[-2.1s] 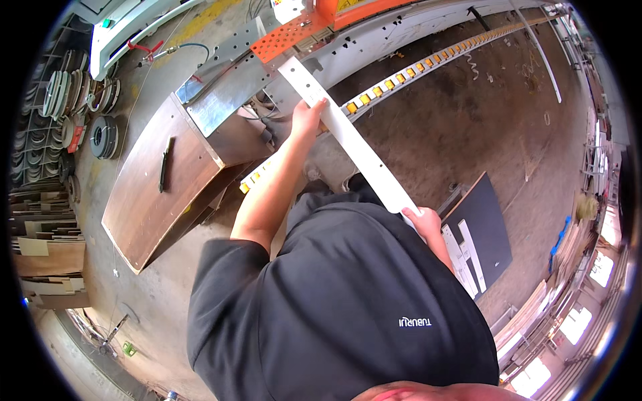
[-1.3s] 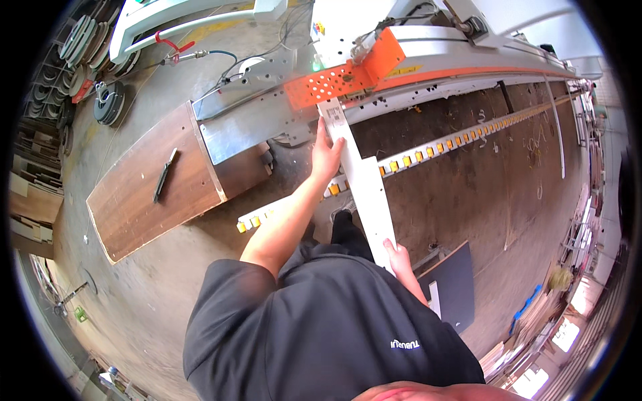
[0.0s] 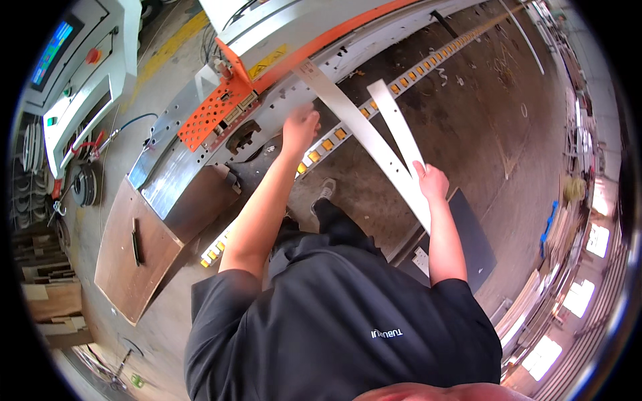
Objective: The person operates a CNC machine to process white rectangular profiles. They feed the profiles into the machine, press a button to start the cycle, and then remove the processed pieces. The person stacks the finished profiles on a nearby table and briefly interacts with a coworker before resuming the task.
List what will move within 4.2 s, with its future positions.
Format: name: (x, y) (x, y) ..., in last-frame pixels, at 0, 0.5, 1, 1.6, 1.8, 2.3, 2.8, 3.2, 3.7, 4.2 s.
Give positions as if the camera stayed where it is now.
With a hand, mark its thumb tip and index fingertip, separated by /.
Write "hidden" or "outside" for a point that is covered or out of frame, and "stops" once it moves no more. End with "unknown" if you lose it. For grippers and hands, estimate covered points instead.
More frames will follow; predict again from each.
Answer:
long narrow white profile: (409, 150) (322, 190) (286, 197) (307, 206) (309, 197) (331, 186) (331, 175) (357, 170) (379, 160) (481, 95)
left hand: (318, 115)/(313, 107) (282, 177)/(291, 178) (158, 187)/(168, 183) (224, 195)/(229, 197) (243, 180)/(245, 178) (254, 149)/(232, 138) (265, 136)/(246, 127) (291, 112)/(271, 104) (357, 151)/(352, 136) (350, 206)/(350, 198)
right hand: (414, 162)/(423, 175) (341, 213)/(361, 213) (413, 236)/(424, 235) (346, 236)/(360, 238) (349, 242)/(359, 247) (349, 229)/(353, 237) (361, 223)/(363, 232) (381, 200)/(385, 211) (404, 187)/(405, 178) (408, 257)/(383, 245)

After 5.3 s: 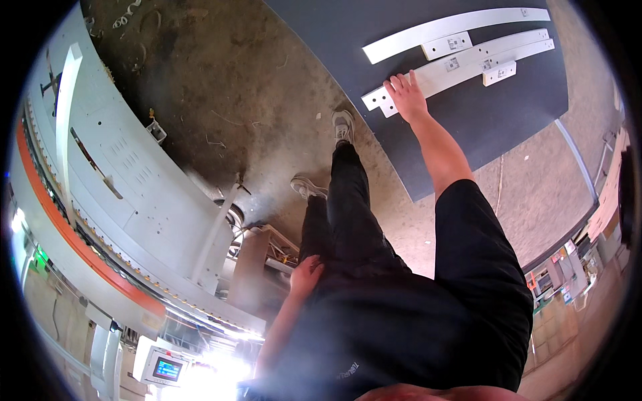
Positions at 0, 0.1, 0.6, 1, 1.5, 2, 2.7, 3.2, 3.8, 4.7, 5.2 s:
long white profile with end holes: (453, 64) (455, 68) (413, 254) (291, 344) (245, 380) (233, 370) (195, 352) (193, 352) (182, 349) (159, 372) (159, 372)
long white profile with end holes: (467, 71) (469, 73) (444, 213) (369, 221) (343, 260) (300, 282) (240, 259) (249, 265) (245, 250) (165, 219) (226, 244)
left hand: (322, 266)/(318, 256) (329, 257)/(326, 248) (277, 233)/(294, 202) (229, 288)/(245, 260) (217, 333)/(219, 316) (216, 315)/(218, 310) (192, 299)/(193, 298) (191, 300)/(192, 297) (184, 296)/(186, 291) (169, 304)/(167, 291) (187, 305)/(192, 301)
right hand: (398, 95)/(388, 81) (399, 103)/(385, 84) (307, 250)/(265, 222) (338, 234)/(317, 203) (329, 278)/(313, 262) (282, 306)/(283, 291) (237, 293)/(231, 274) (240, 301)/(238, 285) (230, 295)/(229, 280) (162, 296)/(150, 280) (233, 282)/(240, 271)

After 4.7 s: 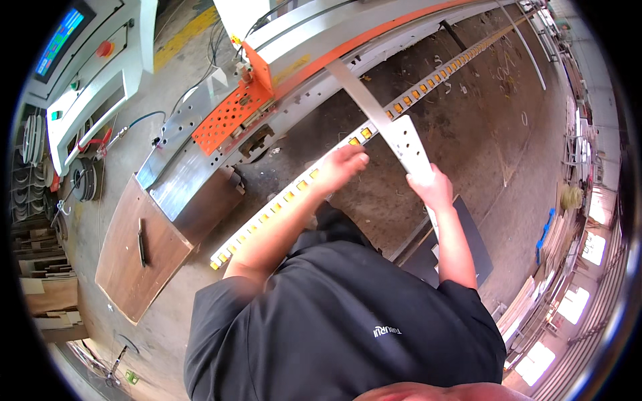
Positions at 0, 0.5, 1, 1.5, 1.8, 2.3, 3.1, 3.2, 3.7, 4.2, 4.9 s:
long white profile with end holes: (424, 180) (341, 194) (329, 188) (333, 189) (347, 180) (375, 174) (415, 140) stops
long plain white profile: (445, 264) (445, 264) (445, 264) (445, 264) (445, 264) (445, 264) (445, 264) (445, 264) (443, 273) (440, 262) (375, 229)
left hand: (365, 159)/(363, 151) (299, 156)/(305, 166) (276, 154)/(252, 142) (281, 149)/(261, 138) (300, 133)/(279, 123) (322, 109)/(311, 94) (330, 239)/(328, 234) (329, 244)/(327, 239) (342, 265)/(337, 260) (405, 250)/(400, 245) (314, 180)/(317, 186)
right hand: (410, 178)/(423, 171) (355, 227)/(358, 229) (346, 217)/(354, 228) (350, 216)/(356, 227) (366, 203)/(372, 214) (389, 170)/(397, 163) (397, 265)/(397, 264) (405, 260)/(406, 259) (432, 249)/(434, 245) (425, 245)/(432, 236) (407, 255)/(414, 251)

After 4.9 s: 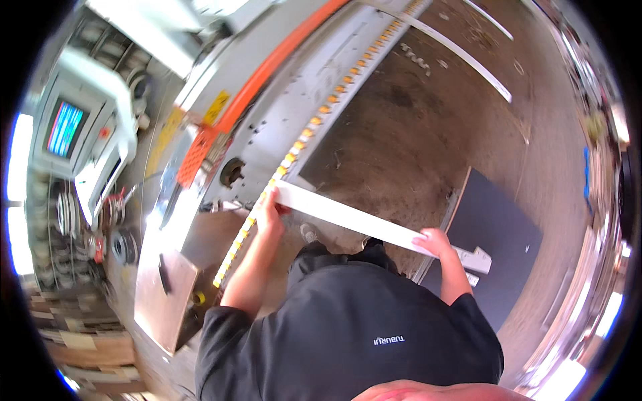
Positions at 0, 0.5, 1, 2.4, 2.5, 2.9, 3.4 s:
long plain white profile: (376, 227) (309, 203) (310, 203) (391, 140) stops
short white block: (469, 280) (469, 280) (469, 280) (469, 280) (469, 280) (469, 278) (476, 258)
left hand: (274, 188)/(281, 193) (246, 178)/(234, 173) (241, 173)/(228, 171) (347, 267)/(346, 263) (353, 270)/(351, 266) (374, 277)/(372, 273) (388, 274)/(383, 272)
right hand: (412, 242)/(422, 237) (347, 236)/(357, 242) (340, 227)/(355, 235) (434, 285)/(436, 283) (444, 285)/(448, 281) (462, 280)/(467, 272) (473, 258)/(477, 254)

